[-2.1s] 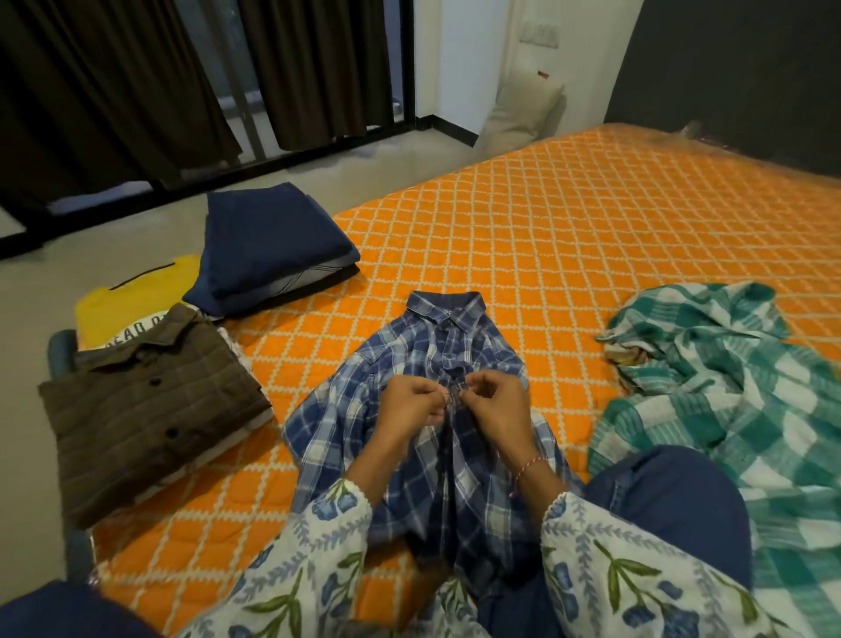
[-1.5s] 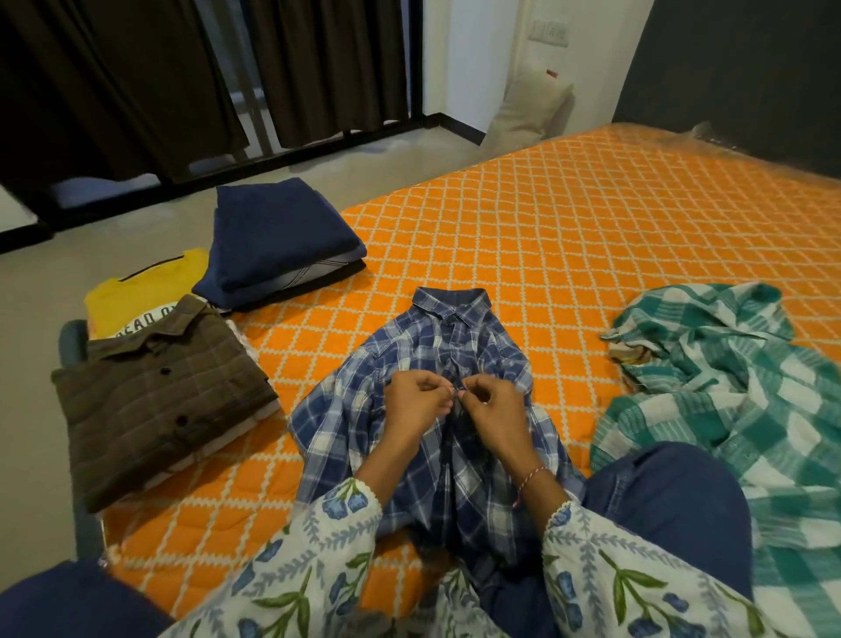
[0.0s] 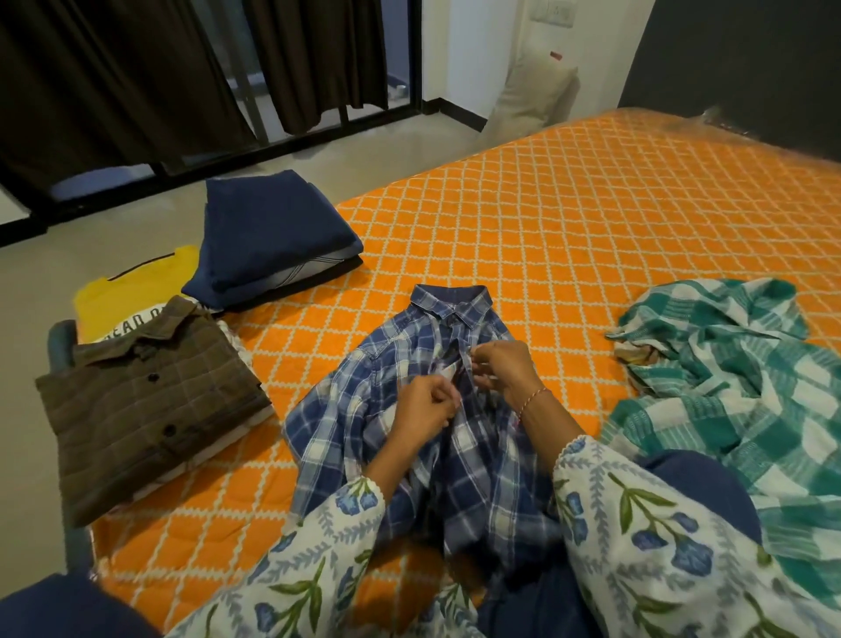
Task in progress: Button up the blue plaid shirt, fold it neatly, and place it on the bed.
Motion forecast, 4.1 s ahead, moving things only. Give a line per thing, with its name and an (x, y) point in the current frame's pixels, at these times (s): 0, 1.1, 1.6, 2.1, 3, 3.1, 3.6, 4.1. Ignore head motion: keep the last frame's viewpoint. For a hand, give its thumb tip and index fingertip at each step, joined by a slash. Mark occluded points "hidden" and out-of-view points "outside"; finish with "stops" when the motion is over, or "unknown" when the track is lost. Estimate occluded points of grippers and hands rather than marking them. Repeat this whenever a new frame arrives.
blue plaid shirt: (460, 424) (447, 423) (444, 437) (447, 451) (450, 427) (449, 427) (454, 435) (453, 434)
left hand: (446, 402)/(454, 401) (426, 386)/(431, 394) (446, 397)/(447, 384) (457, 405)/(457, 412) (456, 364)/(460, 368) (456, 366)/(460, 369) (451, 376)/(456, 378) (448, 378)/(456, 376)
right hand: (475, 357)/(474, 361) (500, 386)/(494, 401) (465, 385)/(467, 398) (456, 398)/(469, 415) (474, 369)/(486, 383) (474, 371)/(484, 386) (471, 384)/(462, 396) (468, 385)/(460, 390)

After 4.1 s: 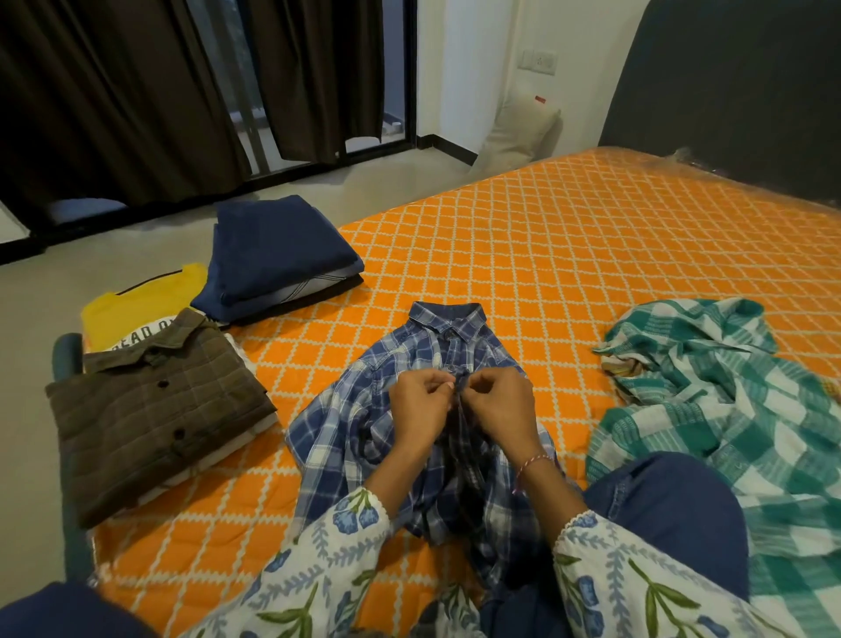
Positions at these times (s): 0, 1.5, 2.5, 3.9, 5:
blue plaid shirt: (452, 434) (458, 424) (459, 426) (433, 415) (439, 429)
left hand: (447, 382)/(455, 380) (441, 428)/(449, 427) (425, 422)/(430, 423) (436, 333)/(439, 333) (435, 354)/(443, 353)
right hand: (466, 388)/(459, 393) (472, 397)/(485, 421) (480, 410)/(481, 423) (465, 336)/(469, 350) (451, 360)/(451, 365)

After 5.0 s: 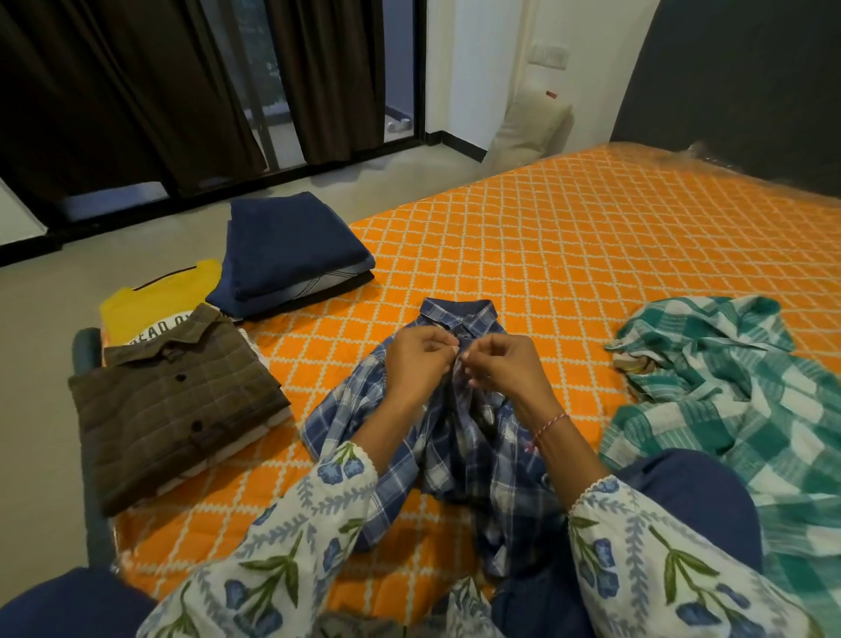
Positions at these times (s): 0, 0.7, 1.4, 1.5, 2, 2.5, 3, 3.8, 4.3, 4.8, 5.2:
blue plaid shirt: (453, 424) (455, 421) (443, 423) (444, 428) (446, 428) (450, 429) (449, 429) (449, 424) (452, 432) (455, 425) (473, 410)
left hand: (449, 349)/(457, 348) (456, 349)/(455, 345) (432, 384)/(429, 379) (430, 388)/(435, 386) (412, 405)/(430, 390) (425, 407)/(437, 389) (429, 408)/(436, 401) (437, 370)/(442, 364) (436, 370)/(438, 363) (452, 358)/(451, 365) (454, 365)/(448, 370)
right hand: (465, 355)/(465, 361) (461, 350)/(463, 353) (442, 371)/(473, 389) (441, 388)/(468, 402) (462, 405)/(462, 409) (459, 405)/(459, 410) (462, 403)/(461, 403) (456, 374)/(466, 371) (454, 381)/(457, 379) (459, 367)/(473, 369) (470, 330)/(491, 330)

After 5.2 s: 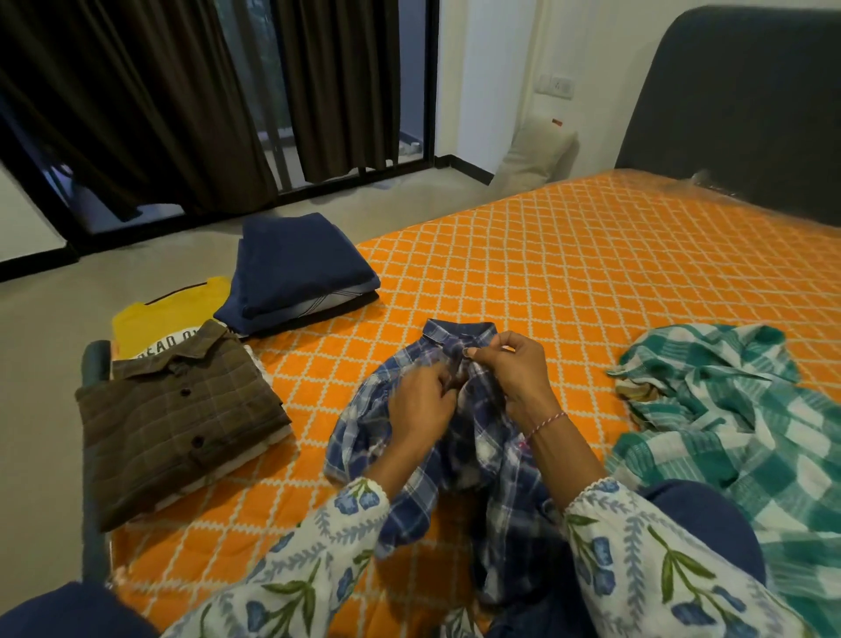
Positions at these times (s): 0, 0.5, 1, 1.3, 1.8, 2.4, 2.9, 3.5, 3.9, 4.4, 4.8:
blue plaid shirt: (470, 434) (462, 424) (457, 429) (457, 433) (451, 439) (451, 448) (447, 453) (451, 438) (455, 422) (456, 390) (487, 359)
left hand: (453, 389)/(447, 393) (455, 379)/(457, 364) (456, 351)/(455, 348) (468, 356)/(467, 362) (449, 383)/(457, 392) (459, 389)/(463, 389) (447, 406)/(444, 413) (423, 353)/(424, 349) (412, 355)/(406, 357) (399, 310)/(395, 316) (430, 316)/(414, 297)
right hand: (470, 354)/(489, 355) (495, 332)/(502, 333) (481, 345)/(499, 349) (479, 359)/(497, 363) (471, 384)/(478, 376) (468, 388)/(489, 386) (458, 417)/(464, 414) (503, 366)/(499, 365) (505, 357)/(508, 361) (525, 317)/(524, 319) (516, 247)/(525, 244)

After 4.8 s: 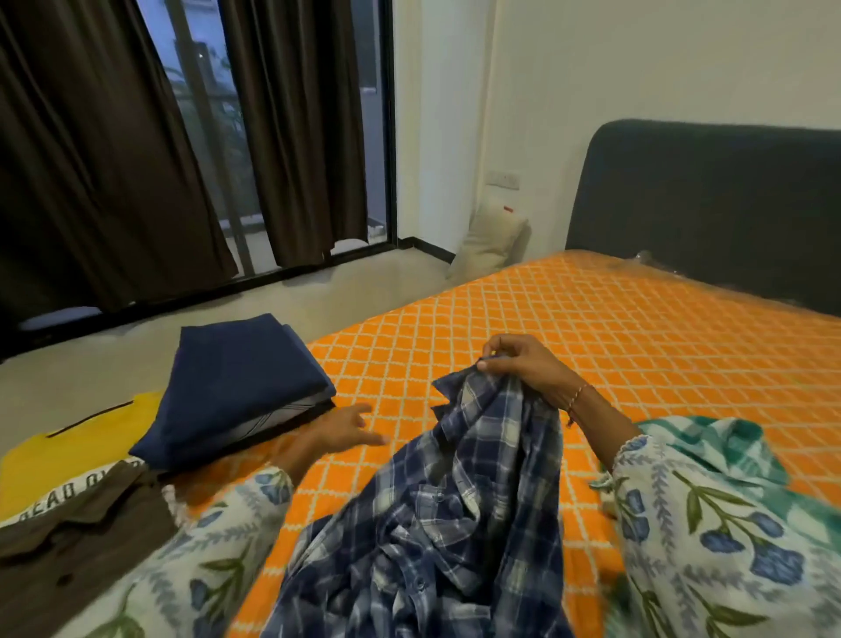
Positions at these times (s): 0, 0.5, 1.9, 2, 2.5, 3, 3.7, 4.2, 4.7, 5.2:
blue plaid shirt: (453, 506) (480, 463) (478, 331) (482, 332) (494, 336) (473, 303) (490, 292) (481, 332) (473, 275) (475, 248)
left hand: (387, 442)/(370, 414) (428, 418)/(433, 414) (411, 277)/(401, 282) (409, 287)/(392, 295) (425, 285)/(413, 289) (320, 173)/(333, 177) (338, 164)/(333, 176) (361, 271)/(352, 279) (408, 163)/(409, 172) (368, 234)/(367, 235)
right hand: (476, 366)/(485, 364) (521, 334)/(529, 329) (613, 198)/(596, 192) (608, 201)/(589, 193) (575, 198)/(573, 213) (650, 148)/(628, 146) (663, 163)/(656, 164) (623, 251)/(624, 250) (554, 159)/(545, 161) (596, 234)/(600, 199)

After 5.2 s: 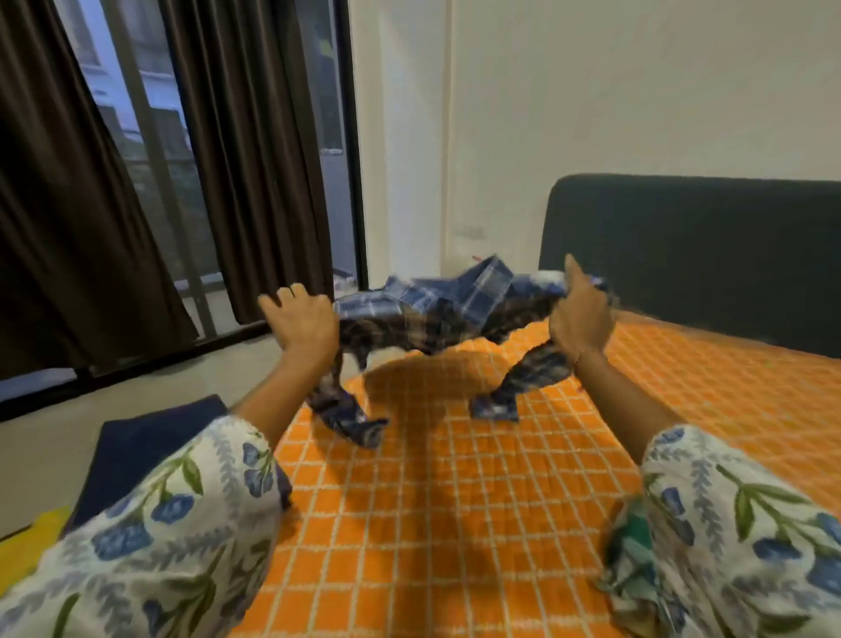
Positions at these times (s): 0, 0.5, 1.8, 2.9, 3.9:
blue plaid shirt: (440, 320) (449, 465) (444, 493) (439, 598) (422, 519)
left hand: (317, 311)/(316, 310) (314, 634)/(330, 610) (454, 635)/(423, 568) outside (266, 491)/(281, 508)
right hand: (571, 300)/(570, 261) (570, 585)/(562, 529) (449, 611)/(471, 560) outside (340, 467)/(331, 464)

